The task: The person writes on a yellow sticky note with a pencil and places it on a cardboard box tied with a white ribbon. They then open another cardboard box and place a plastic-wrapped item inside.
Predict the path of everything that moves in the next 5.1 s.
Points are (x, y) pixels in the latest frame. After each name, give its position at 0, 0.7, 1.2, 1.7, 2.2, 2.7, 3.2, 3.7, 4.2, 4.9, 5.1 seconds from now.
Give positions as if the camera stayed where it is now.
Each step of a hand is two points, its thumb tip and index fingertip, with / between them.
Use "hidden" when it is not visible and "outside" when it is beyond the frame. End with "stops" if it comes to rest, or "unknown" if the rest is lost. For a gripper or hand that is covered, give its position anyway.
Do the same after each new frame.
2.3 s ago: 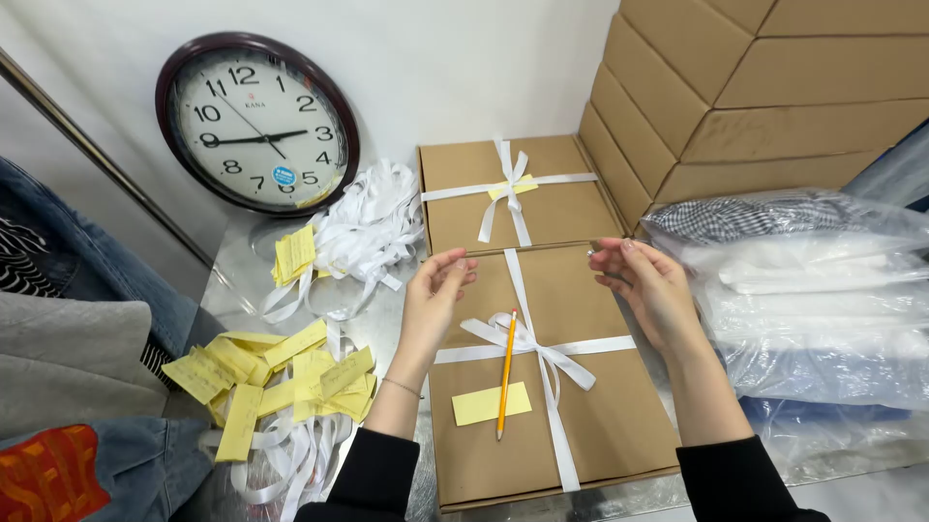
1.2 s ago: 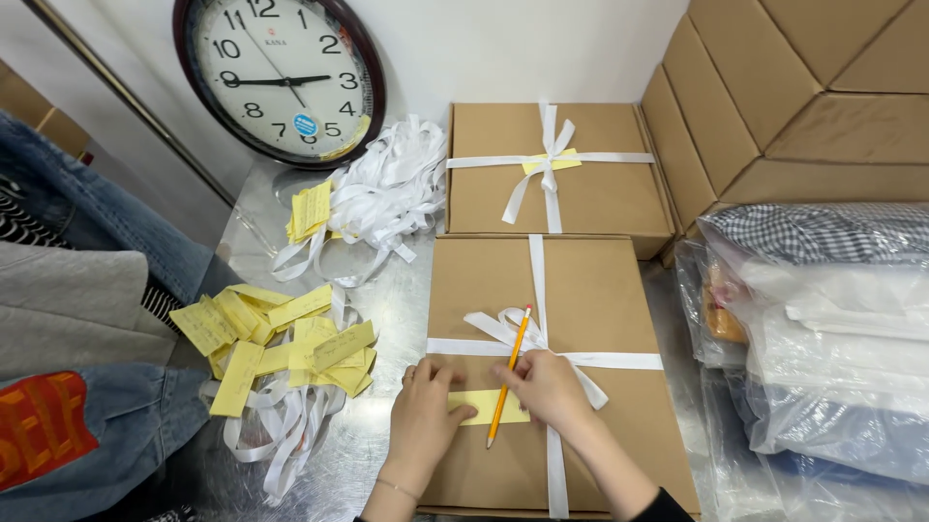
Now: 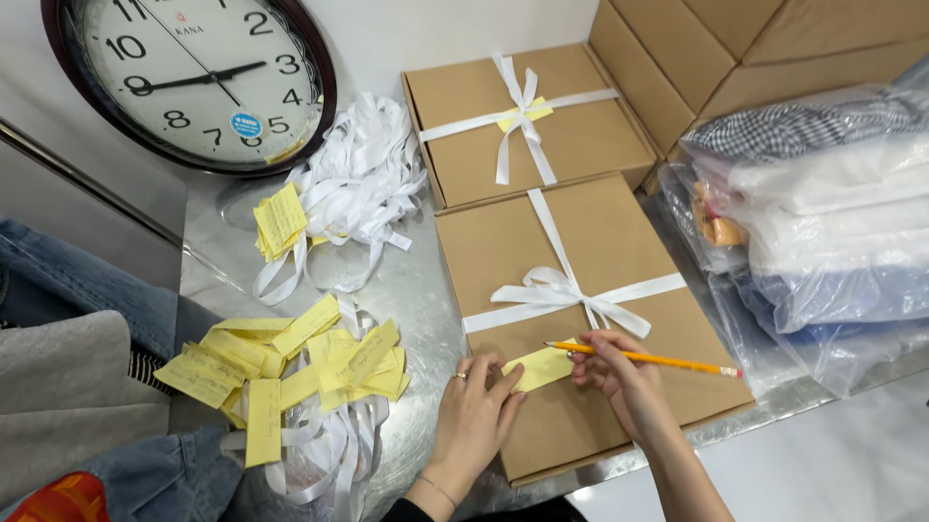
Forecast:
yellow pencil: (644, 358) (666, 359) (599, 366) (609, 343) (598, 348) (593, 344) stops
yellow sticky note: (541, 367) (542, 358) (519, 357) (530, 338) (521, 346) (531, 340) stops
left hand: (521, 394)/(520, 371) (526, 368)/(520, 363) (507, 363)/(492, 349) (507, 357)/(496, 360) (506, 365)/(477, 360) (509, 367)/(466, 357) stops
right hand: (595, 343)/(582, 339) (601, 334)/(587, 320) (514, 347)/(526, 343) (536, 322)/(545, 330) (532, 312)/(522, 332) (513, 339)/(531, 358) stops

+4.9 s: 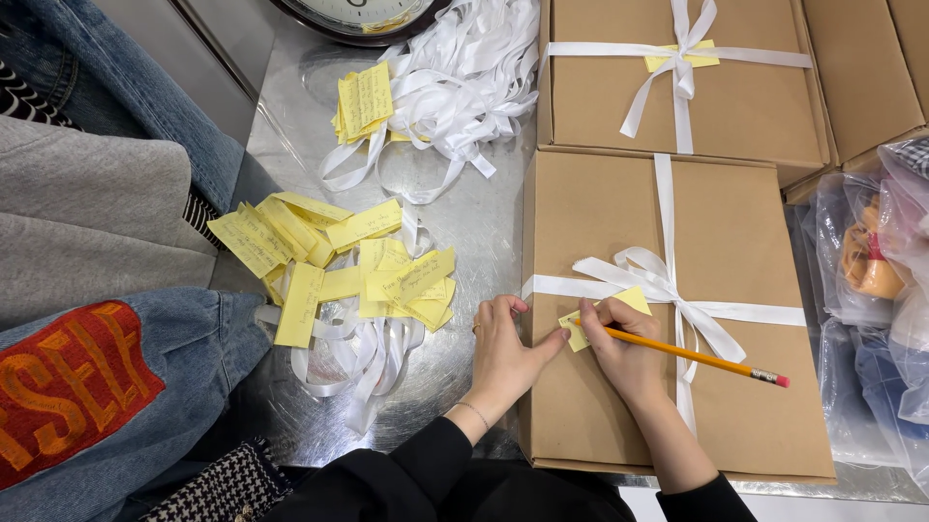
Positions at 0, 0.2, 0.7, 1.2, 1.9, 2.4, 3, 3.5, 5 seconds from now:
yellow pencil: (679, 351) (681, 351) (682, 357) (683, 357) (722, 350) (689, 342) (684, 342) (684, 343) (692, 345)
right hand: (585, 304)/(598, 339) (586, 304)/(600, 340) (593, 304)/(606, 343) (593, 302)/(605, 340) (614, 296)/(630, 310) (594, 302)/(624, 334) (591, 304)/(619, 337) (591, 303)/(616, 337) (601, 298)/(625, 334)

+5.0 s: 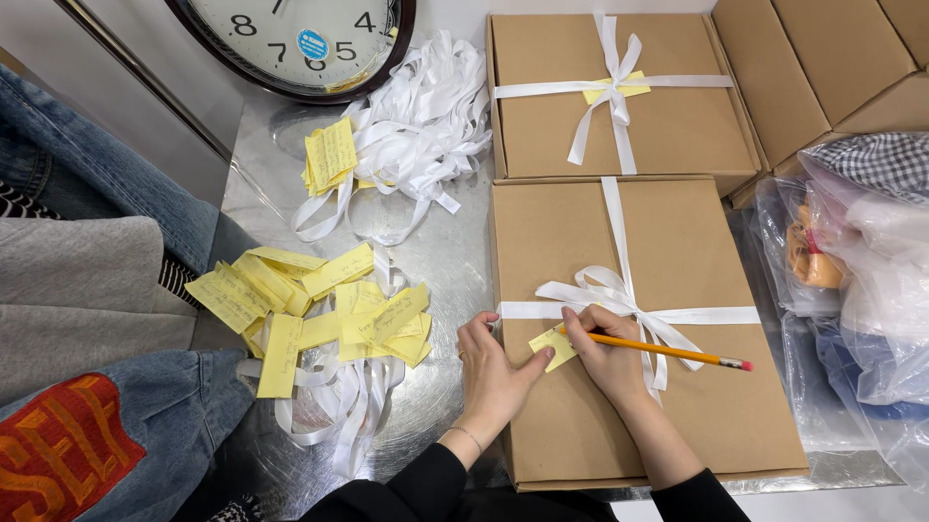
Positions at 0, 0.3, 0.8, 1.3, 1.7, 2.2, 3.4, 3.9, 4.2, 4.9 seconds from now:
yellow pencil: (653, 348) (682, 347) (748, 392) (727, 409) (682, 384) (652, 384) (654, 366) (648, 358) stops
left hand: (549, 356)/(498, 324) (550, 355)/(497, 324) (550, 357)/(519, 329) (548, 358)/(528, 349) (538, 356)/(526, 359) (543, 356)/(490, 324) (543, 356)/(498, 326) stops
right hand: (566, 313)/(592, 345) (593, 299)/(609, 337) (640, 327)/(654, 343) (626, 340)/(640, 354) (596, 323)/(600, 326) (569, 333)/(577, 338) (569, 321)/(587, 351) stops

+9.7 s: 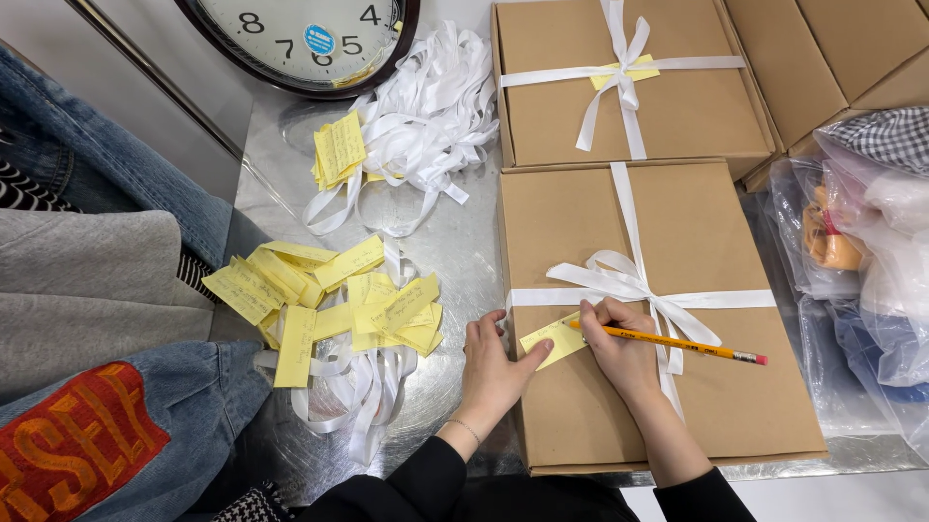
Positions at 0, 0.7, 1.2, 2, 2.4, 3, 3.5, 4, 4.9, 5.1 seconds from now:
yellow pencil: (666, 341) (668, 342) (669, 345) (683, 336) (677, 338) (679, 339) (684, 341) (682, 343) (748, 375) (658, 385)
left hand: (549, 346)/(502, 315) (549, 345)/(500, 314) (549, 345)/(499, 314) (548, 345)/(501, 314) (549, 345)/(500, 314) (550, 344)/(501, 314) (551, 346)/(501, 315) (550, 345)/(501, 315) (540, 352)/(492, 321) (540, 365)/(499, 335)
right hand: (586, 306)/(600, 340) (591, 304)/(605, 339) (593, 306)/(608, 341) (599, 298)/(609, 332) (600, 303)/(610, 336) (602, 301)/(611, 333) (608, 303)/(616, 334) (606, 302)/(615, 334) (652, 308)/(662, 324) (563, 337)/(578, 340)

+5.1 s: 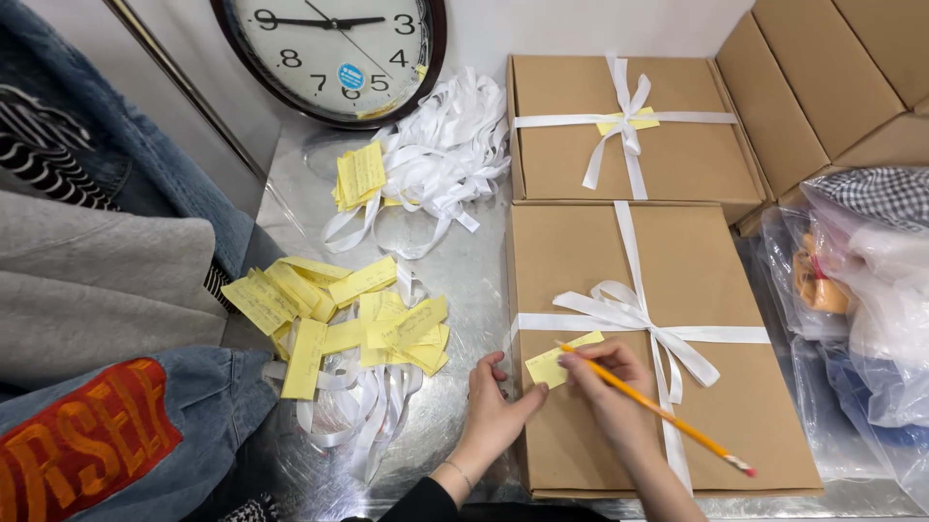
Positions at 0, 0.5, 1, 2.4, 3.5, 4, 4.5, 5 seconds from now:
yellow pencil: (656, 409) (632, 400) (633, 400) (645, 397) (642, 391) (646, 395) (640, 410) (633, 407)
left hand: (542, 386)/(502, 356) (542, 385)/(502, 358) (541, 387)/(502, 358) (540, 386)/(501, 357) (539, 386)/(502, 357) (544, 386)/(507, 353) (543, 393)/(528, 354) (540, 389)/(530, 353)
right hand: (566, 359)/(580, 362) (552, 360)/(576, 393) (552, 361)/(578, 394) (565, 351)/(582, 384) (562, 351)/(582, 386) (563, 350)/(582, 383) (562, 350)/(574, 352) (558, 348)/(572, 348)

